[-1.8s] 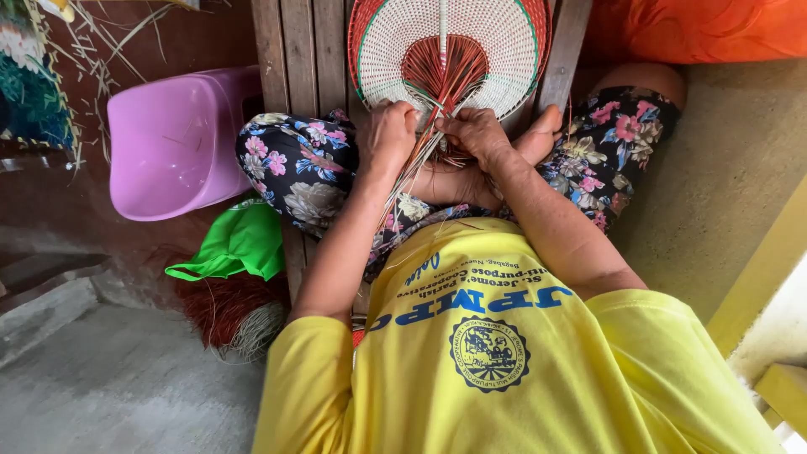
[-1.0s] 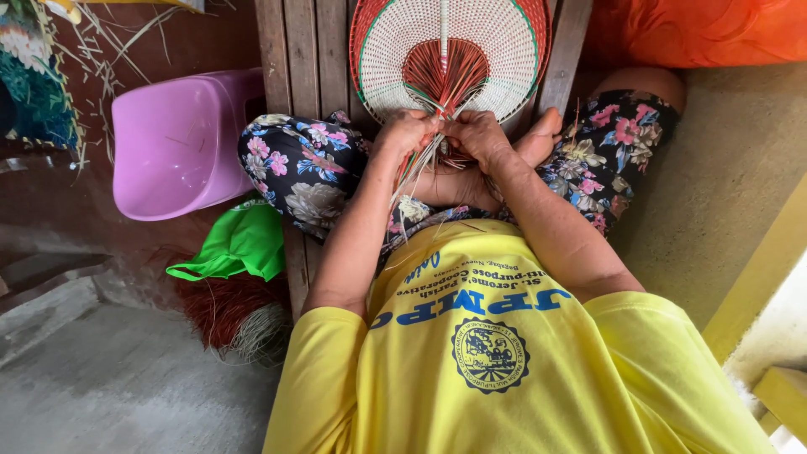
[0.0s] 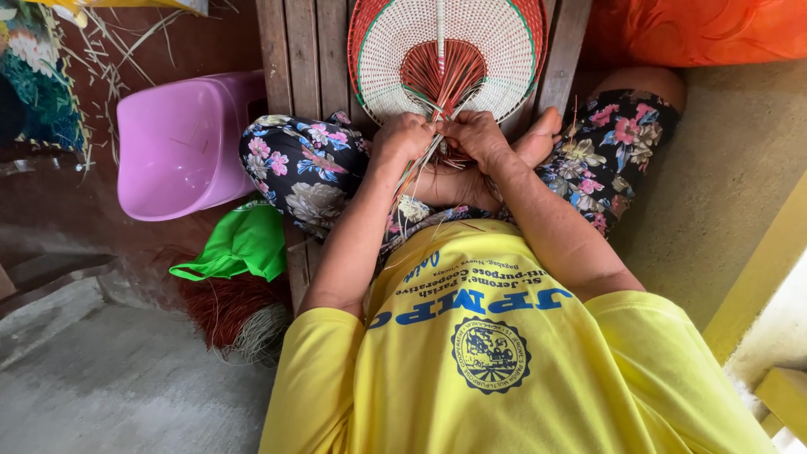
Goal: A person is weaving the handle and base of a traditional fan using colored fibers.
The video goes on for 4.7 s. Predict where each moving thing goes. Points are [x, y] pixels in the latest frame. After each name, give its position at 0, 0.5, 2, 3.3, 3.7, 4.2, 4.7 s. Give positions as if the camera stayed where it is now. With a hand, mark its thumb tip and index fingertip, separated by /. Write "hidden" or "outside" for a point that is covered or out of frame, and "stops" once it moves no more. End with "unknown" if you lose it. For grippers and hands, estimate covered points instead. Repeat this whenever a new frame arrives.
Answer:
left hand: [433, 123]/[428, 139] [444, 143]/[427, 122] [440, 120]/[439, 130] [435, 136]/[435, 138] [440, 129]/[440, 130] [437, 134]/[429, 133] [347, 234]/[352, 236]

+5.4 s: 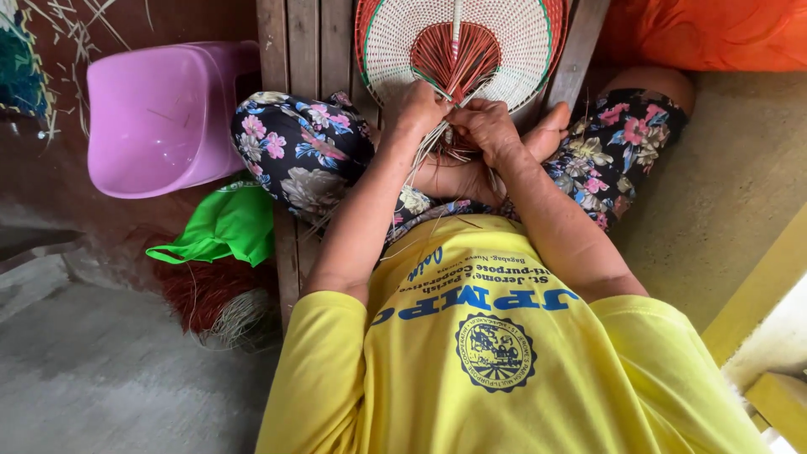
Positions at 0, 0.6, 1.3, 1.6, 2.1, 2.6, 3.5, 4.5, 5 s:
left hand: [452, 103]/[433, 112] [436, 115]/[437, 110] [446, 130]/[450, 133] [455, 137]/[461, 145] [466, 149]/[464, 157] [450, 109]/[436, 110] [436, 117]/[437, 111] [452, 110]/[446, 112] [454, 115]/[443, 108]
right hand: [446, 116]/[460, 119] [445, 119]/[453, 120] [447, 122]/[449, 119] [444, 118]/[449, 119] [438, 123]/[448, 120] [433, 128]/[443, 115] [440, 130]/[451, 120] [451, 135]/[451, 134] [505, 181]/[510, 188]

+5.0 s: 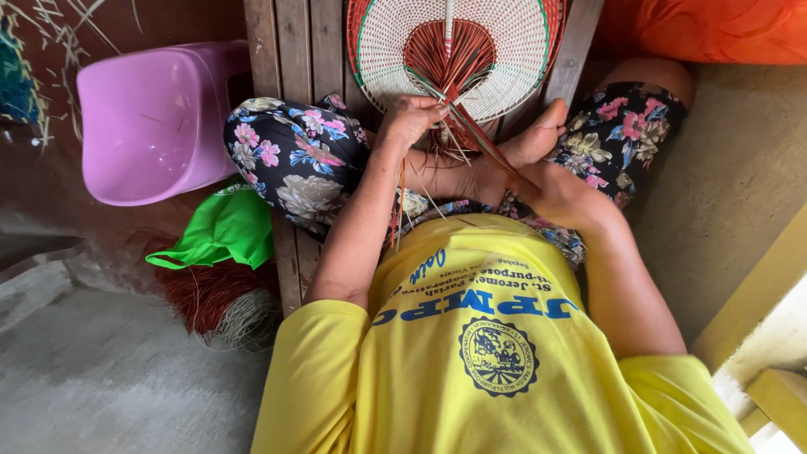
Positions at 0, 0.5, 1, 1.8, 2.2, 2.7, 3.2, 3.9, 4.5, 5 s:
left hand: [450, 112]/[439, 105] [449, 114]/[442, 103] [449, 110]/[450, 102] [451, 112]/[451, 104] [450, 104]/[448, 102] [447, 109]/[443, 111] [451, 90]/[447, 98] [460, 90]/[453, 93] [459, 94]/[450, 96] [453, 94]/[446, 104]
right hand: [503, 182]/[508, 188] [481, 135]/[473, 126] [459, 116]/[462, 110] [453, 104]/[455, 103] outside/[386, 10] [460, 114]/[454, 97] [462, 123]/[463, 121] [459, 112]/[469, 105] [459, 104]/[457, 106] [466, 137]/[465, 141]

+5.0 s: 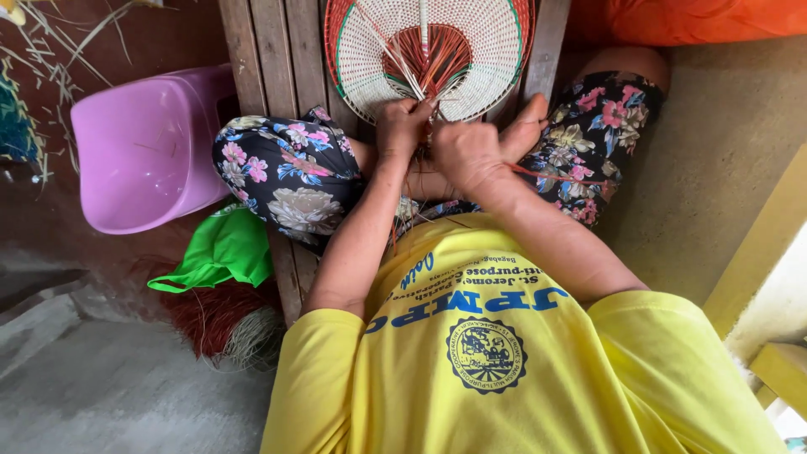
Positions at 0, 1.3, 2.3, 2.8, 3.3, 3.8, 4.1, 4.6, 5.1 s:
left hand: [433, 100]/[427, 110] [434, 113]/[433, 112] [431, 118]/[431, 110] [427, 115]/[433, 113] [428, 114]/[432, 108] [425, 119]/[424, 124] stops
right hand: [449, 141]/[448, 145] [446, 107]/[446, 108] [447, 160]/[441, 149] [419, 134]/[441, 118] [426, 134]/[434, 122] [438, 114]/[434, 116] [429, 118]/[432, 113] [449, 105]/[436, 104] [446, 127]/[441, 122]

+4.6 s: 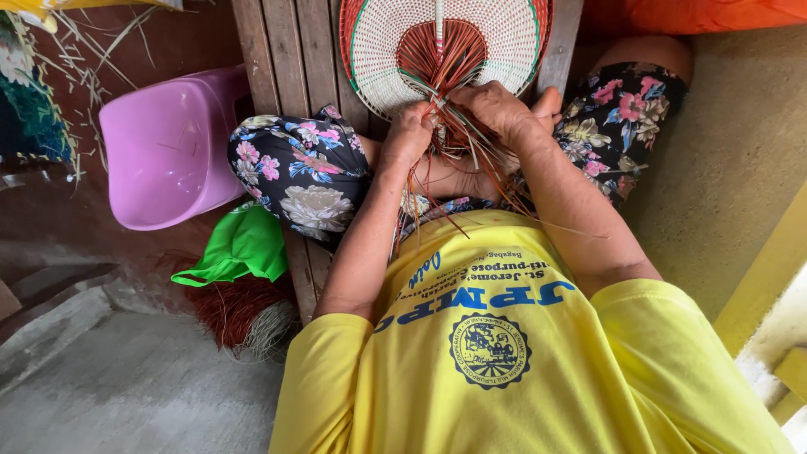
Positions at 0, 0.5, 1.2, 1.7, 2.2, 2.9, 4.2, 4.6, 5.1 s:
left hand: [432, 116]/[432, 106] [431, 116]/[433, 117] [432, 118]/[434, 118] [431, 119]/[434, 121] [440, 119]/[438, 120] [405, 180]/[403, 182] [426, 118]/[429, 113] [428, 115]/[431, 110] [441, 139]/[445, 140]
right hand: [459, 99]/[447, 98] [456, 122]/[451, 116] [434, 123]/[445, 121] [440, 130]/[447, 127] [438, 122]/[444, 123] [439, 114]/[441, 117] [437, 112]/[438, 115] [435, 120]/[436, 116] [430, 123]/[432, 116]

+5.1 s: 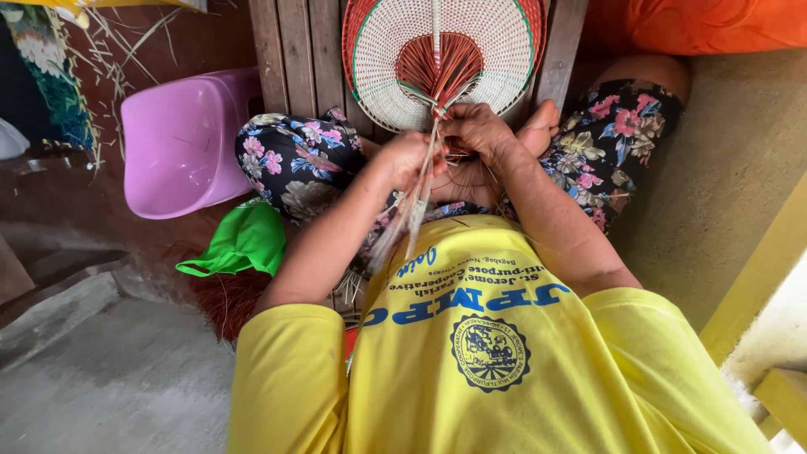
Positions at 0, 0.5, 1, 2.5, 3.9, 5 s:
left hand: [441, 147]/[445, 148] [411, 151]/[419, 151] [442, 118]/[438, 124] [436, 131]/[438, 128] [437, 121]/[435, 126] [444, 123]/[446, 116]
right hand: [430, 131]/[432, 124] [428, 134]/[435, 128] [426, 141]/[432, 123] [435, 124]/[438, 123] [435, 136]/[432, 127] [446, 127]/[453, 124]

